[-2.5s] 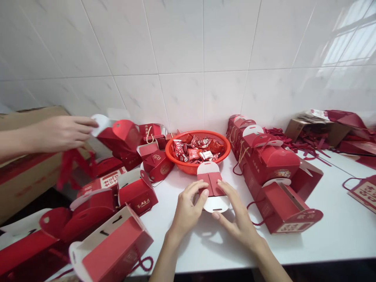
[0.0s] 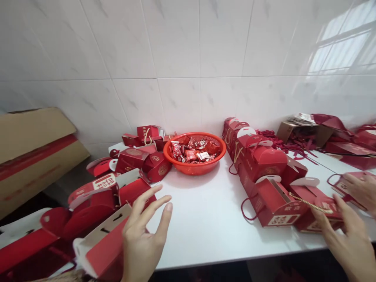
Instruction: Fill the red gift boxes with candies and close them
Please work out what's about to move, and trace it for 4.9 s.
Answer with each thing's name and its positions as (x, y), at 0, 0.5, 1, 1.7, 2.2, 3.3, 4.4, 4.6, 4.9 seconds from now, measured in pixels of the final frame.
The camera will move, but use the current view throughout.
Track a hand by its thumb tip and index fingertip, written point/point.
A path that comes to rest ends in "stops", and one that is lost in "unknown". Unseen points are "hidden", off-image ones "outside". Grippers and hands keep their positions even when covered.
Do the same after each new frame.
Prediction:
red gift box with red cord: (107, 247) (123, 231) (160, 220) (198, 190) (193, 192) (200, 191) stops
flat red candy packet: hidden hidden hidden hidden hidden hidden hidden (194, 142) (196, 169)
left hand: (167, 205)/(170, 200) (145, 211)/(141, 203) (186, 218)/(194, 207) (198, 177)/(204, 175) (194, 176)/(198, 175) (193, 160)/(193, 155) (200, 143)/(195, 147) (198, 140)/(195, 143) (198, 169)/(199, 167)

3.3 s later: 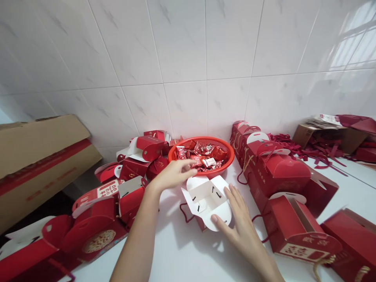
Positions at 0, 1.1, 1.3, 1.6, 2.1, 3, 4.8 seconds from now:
red gift box with red cord: (206, 204) (205, 203) (205, 204) (205, 205) (206, 203) (205, 203) (215, 216)
flat red candy packet: hidden hidden (200, 148) (202, 179) (203, 209) (203, 209) hidden
left hand: (198, 169)/(199, 163) (206, 149)/(202, 153) (204, 147)/(201, 150) (202, 182)/(204, 178) (201, 164)/(205, 162) (203, 171)/(212, 175) (205, 207)/(211, 203)

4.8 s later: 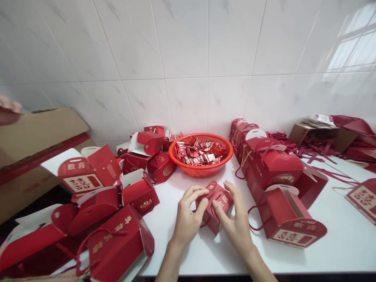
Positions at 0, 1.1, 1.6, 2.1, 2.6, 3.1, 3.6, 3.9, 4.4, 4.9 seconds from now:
red gift box with red cord: (214, 205) hidden (346, 225) (327, 218) stops
red gift box with gold lettering: (119, 244) (119, 244) (135, 231) (169, 226) (195, 208) (202, 204) (208, 205) (209, 208) (210, 213) (208, 216)
left hand: (205, 198)/(211, 194) (163, 218)/(164, 208) (141, 212)/(142, 203) (174, 207)/(173, 196) (180, 220)/(178, 190) (192, 200)/(195, 187) (189, 185)/(195, 187) (192, 194)/(202, 202) (202, 198)/(207, 183) (202, 195)/(204, 184)

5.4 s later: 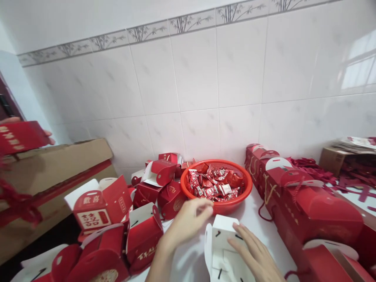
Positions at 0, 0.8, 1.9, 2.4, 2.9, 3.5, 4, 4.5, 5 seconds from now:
red gift box with gold lettering: (226, 252) (230, 265) (232, 266) (232, 265) (231, 268) (229, 259) stops
red candy packets with white label: hidden hidden hidden (206, 178) (240, 272) (233, 259) stops
left hand: (210, 207)/(214, 204) (206, 190)/(203, 185) (216, 183)/(215, 180) (211, 175)/(217, 175) (245, 225)/(251, 227) (222, 200)/(221, 196) (215, 183)/(217, 176) (208, 179)/(208, 169) (211, 181)/(211, 178)
right hand: (229, 278)/(224, 239) outside/(226, 246) outside/(225, 251) outside/(226, 253) (229, 278)/(248, 218) (230, 280)/(239, 225) (229, 281)/(234, 227) (228, 281)/(230, 231) (228, 280)/(230, 232)

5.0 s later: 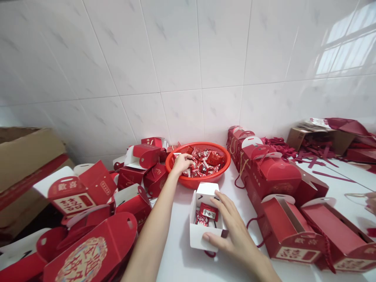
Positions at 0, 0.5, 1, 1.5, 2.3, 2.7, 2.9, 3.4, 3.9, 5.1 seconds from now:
red gift box with gold lettering: (207, 219) (206, 218) (206, 218) (206, 218) (204, 220) (205, 223) (205, 223) (202, 226) (207, 226) (207, 228)
small red wrapped candy: (190, 164) (214, 213) hidden hidden hidden hidden hidden hidden hidden hidden
small dark wrapped candy: hidden hidden (210, 167) (210, 159) hidden hidden hidden hidden hidden hidden
left hand: (194, 162)/(194, 159) (210, 172)/(214, 167) (204, 173)/(213, 169) (210, 159)/(212, 160) (191, 208)/(192, 193) (189, 234)/(189, 203) (191, 225)/(190, 204) (194, 220)/(192, 195) (195, 221)/(205, 210) (205, 224)/(208, 219)
right hand: (205, 233)/(208, 200) (207, 231)/(219, 190) (207, 232)/(216, 193) (206, 231)/(218, 190) (222, 211)/(232, 188) (222, 223)/(224, 189) (219, 227)/(222, 191) (219, 240)/(217, 198) (211, 218)/(210, 194) (209, 245)/(214, 214)

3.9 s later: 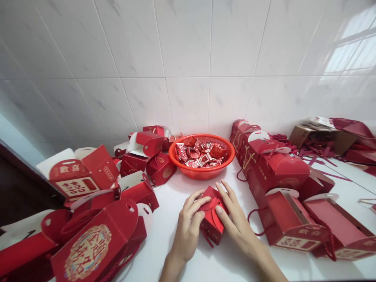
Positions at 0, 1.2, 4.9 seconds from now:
red gift box with gold lettering: (214, 214) (214, 216) (337, 230)
red gift box with round emblem: (99, 244) (99, 244) (206, 209)
left hand: (201, 209)/(210, 199) (211, 212)/(214, 208) (206, 192)/(205, 190)
right hand: (216, 207)/(215, 185) (213, 231)/(220, 203) (290, 237)/(296, 221)

